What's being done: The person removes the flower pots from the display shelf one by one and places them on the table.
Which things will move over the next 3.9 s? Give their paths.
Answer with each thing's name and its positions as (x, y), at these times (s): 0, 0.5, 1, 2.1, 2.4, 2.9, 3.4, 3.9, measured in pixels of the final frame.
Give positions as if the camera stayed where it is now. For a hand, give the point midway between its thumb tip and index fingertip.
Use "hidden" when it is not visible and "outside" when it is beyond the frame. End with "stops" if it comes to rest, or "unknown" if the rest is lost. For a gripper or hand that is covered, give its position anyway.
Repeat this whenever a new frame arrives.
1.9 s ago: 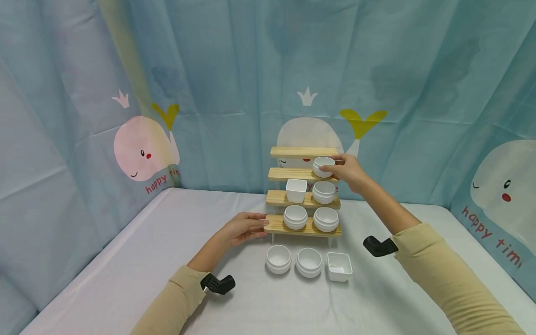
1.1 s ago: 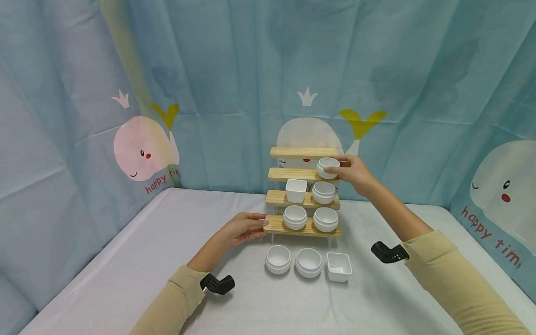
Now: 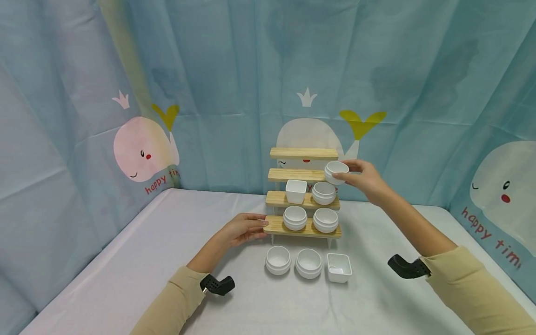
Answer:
round white flower pot: (336, 173) (339, 178) (343, 183) (357, 199) (360, 203) (366, 213) (371, 224) (371, 233)
right hand: (333, 169) (336, 175) (342, 180) (354, 196) (359, 200) (365, 211) (370, 221) (370, 231)

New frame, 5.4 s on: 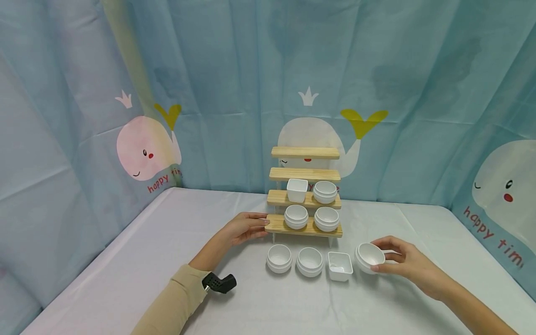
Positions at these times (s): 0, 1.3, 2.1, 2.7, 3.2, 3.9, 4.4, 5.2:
round white flower pot: (369, 258) (369, 268) stops
right hand: (368, 257) (367, 269) (367, 268) (370, 262) (374, 255) (374, 245) (370, 235) (364, 219)

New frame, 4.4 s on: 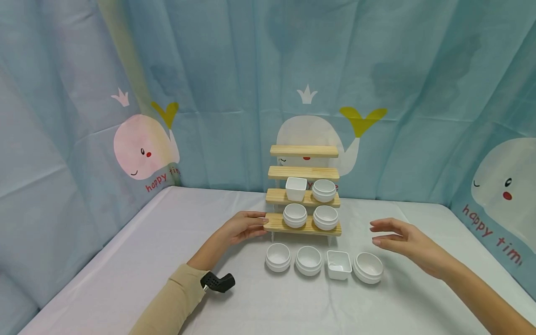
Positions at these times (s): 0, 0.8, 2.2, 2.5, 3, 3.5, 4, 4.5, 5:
right hand: (369, 234) (363, 218) (351, 198) (346, 193) (338, 187) (327, 180) (320, 177) (312, 177) (305, 177)

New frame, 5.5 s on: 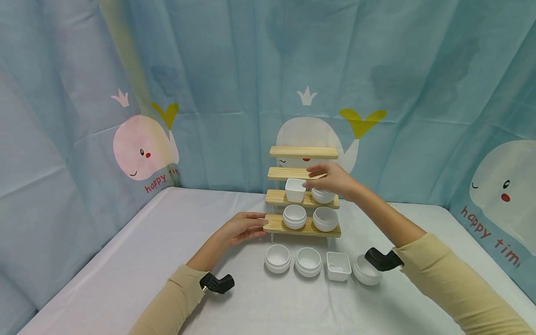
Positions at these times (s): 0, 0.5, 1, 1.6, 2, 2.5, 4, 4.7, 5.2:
square white flower pot: (295, 190) (295, 190) (295, 190) (290, 191) (288, 191) (288, 191) (289, 190) (289, 193) (286, 202)
right hand: (301, 178) (295, 178) (292, 182) (285, 187) (283, 187) (283, 186) (284, 185) (285, 191) (281, 200)

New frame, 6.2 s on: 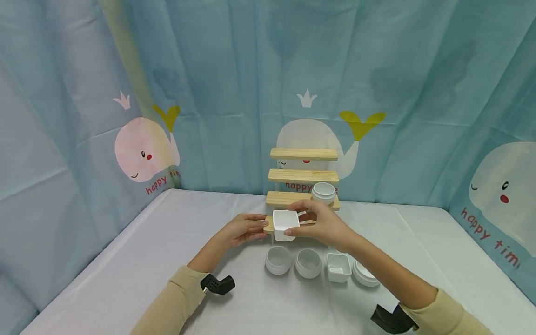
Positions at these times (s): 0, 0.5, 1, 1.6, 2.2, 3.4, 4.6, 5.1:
square white flower pot: (286, 224) (283, 236) (279, 249) (275, 263) (274, 272) (274, 283) stops
right hand: (282, 223) (277, 235) (274, 247) (270, 262) (270, 273) (270, 287) stops

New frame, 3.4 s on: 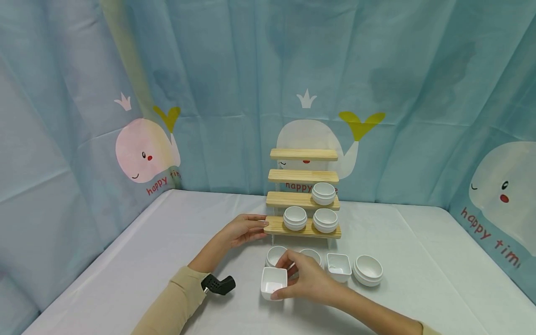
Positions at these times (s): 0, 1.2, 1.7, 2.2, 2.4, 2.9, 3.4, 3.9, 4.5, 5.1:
right hand: (270, 287) (269, 289) (270, 286) (273, 275) (274, 272) (279, 261) (285, 250) (295, 238) (308, 223) (318, 212)

